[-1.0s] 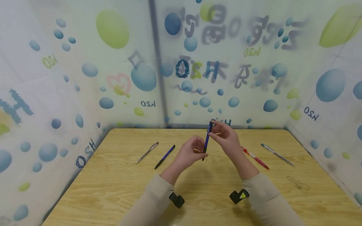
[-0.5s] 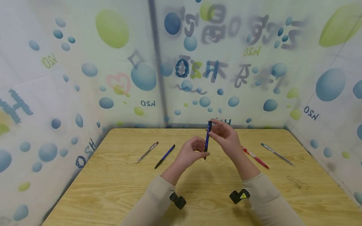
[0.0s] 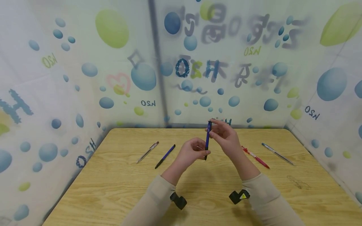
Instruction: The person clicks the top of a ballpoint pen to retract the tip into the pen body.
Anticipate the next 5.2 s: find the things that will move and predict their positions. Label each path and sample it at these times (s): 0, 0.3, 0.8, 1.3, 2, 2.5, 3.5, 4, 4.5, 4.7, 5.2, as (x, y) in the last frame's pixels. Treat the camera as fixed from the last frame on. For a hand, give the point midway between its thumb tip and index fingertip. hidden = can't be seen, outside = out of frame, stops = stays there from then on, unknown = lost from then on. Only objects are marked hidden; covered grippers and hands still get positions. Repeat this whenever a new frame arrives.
blue ballpoint pen: (208, 139) (207, 139) (207, 139) (206, 139) (204, 138) (205, 139) (206, 140) (198, 146) (192, 153) (190, 156) (186, 159)
left hand: (206, 149) (205, 149) (205, 149) (204, 148) (203, 147) (203, 148) (202, 148) (197, 152) (190, 159) (188, 162) (184, 164)
right hand: (207, 126) (207, 126) (205, 126) (206, 126) (203, 127) (204, 127) (210, 127) (215, 138) (218, 151) (219, 157) (221, 163)

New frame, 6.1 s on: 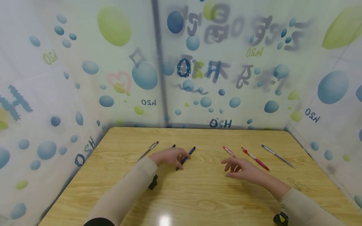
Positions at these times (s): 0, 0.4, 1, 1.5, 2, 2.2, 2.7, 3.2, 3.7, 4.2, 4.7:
slim translucent pink-red pen: (234, 157) (234, 157) (234, 157) (234, 157) (234, 157) (233, 158) (233, 158) (233, 159) (232, 159) (226, 155) (221, 155)
left hand: (184, 163) (183, 164) (182, 158) (185, 159) (188, 164) (189, 165) (194, 166) (201, 167) (206, 164) (208, 158) (203, 148)
right hand: (221, 169) (222, 168) (228, 156) (230, 157) (231, 162) (231, 164) (231, 165) (232, 166) (233, 165) (228, 162) (223, 165)

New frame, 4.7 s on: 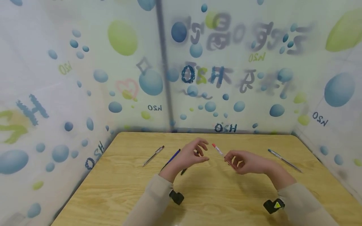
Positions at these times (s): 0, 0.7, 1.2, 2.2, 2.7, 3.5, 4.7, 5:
slim translucent pink-red pen: (225, 158) (214, 160) (211, 161) (209, 154) (211, 153) (211, 153) (211, 154) (213, 156)
left hand: (206, 151) (206, 147) (207, 147) (206, 138) (209, 138) (208, 138) (208, 141) (207, 145)
right hand: (227, 168) (214, 171) (209, 174) (207, 170) (209, 167) (209, 165) (210, 168) (211, 170)

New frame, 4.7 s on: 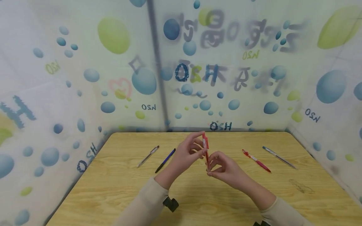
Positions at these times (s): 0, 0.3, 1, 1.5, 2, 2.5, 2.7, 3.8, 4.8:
slim translucent pink-red pen: (206, 153) (208, 156) (224, 151) (232, 154) (237, 158) (237, 161) stops
left hand: (203, 141) (201, 145) (186, 156) (174, 160) (171, 166) (171, 166) (171, 166) (180, 164) (197, 165)
right hand: (205, 168) (206, 169) (222, 162) (230, 161) (235, 163) (235, 166) (235, 167) (240, 165) (248, 163)

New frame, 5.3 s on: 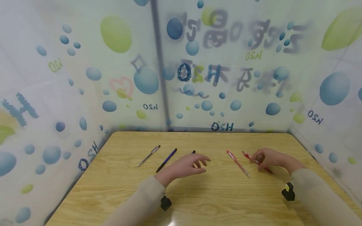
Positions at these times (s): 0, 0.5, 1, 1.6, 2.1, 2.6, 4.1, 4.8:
red pen with rubber grip: (257, 162) (258, 164) (256, 163) (244, 160) (232, 159) (219, 156) (203, 151) (204, 151)
left hand: (206, 166) (213, 167) (216, 166) (214, 162) (212, 155) (206, 142) (201, 137) (202, 139)
right hand: (251, 166) (254, 167) (252, 166) (241, 163) (229, 162) (216, 160) (201, 162) (202, 161)

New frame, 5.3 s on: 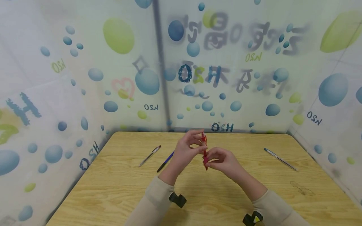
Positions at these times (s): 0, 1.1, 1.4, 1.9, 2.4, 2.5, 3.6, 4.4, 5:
red pen with rubber grip: (205, 151) (205, 153) (207, 151) (211, 152) (225, 152) (229, 152) (252, 157) (256, 160) (255, 161)
left hand: (202, 139) (204, 141) (204, 140) (200, 146) (193, 155) (190, 157) (175, 164) (170, 165) (170, 166)
right hand: (203, 161) (204, 162) (205, 162) (210, 163) (225, 163) (229, 163) (251, 162) (254, 164) (253, 165)

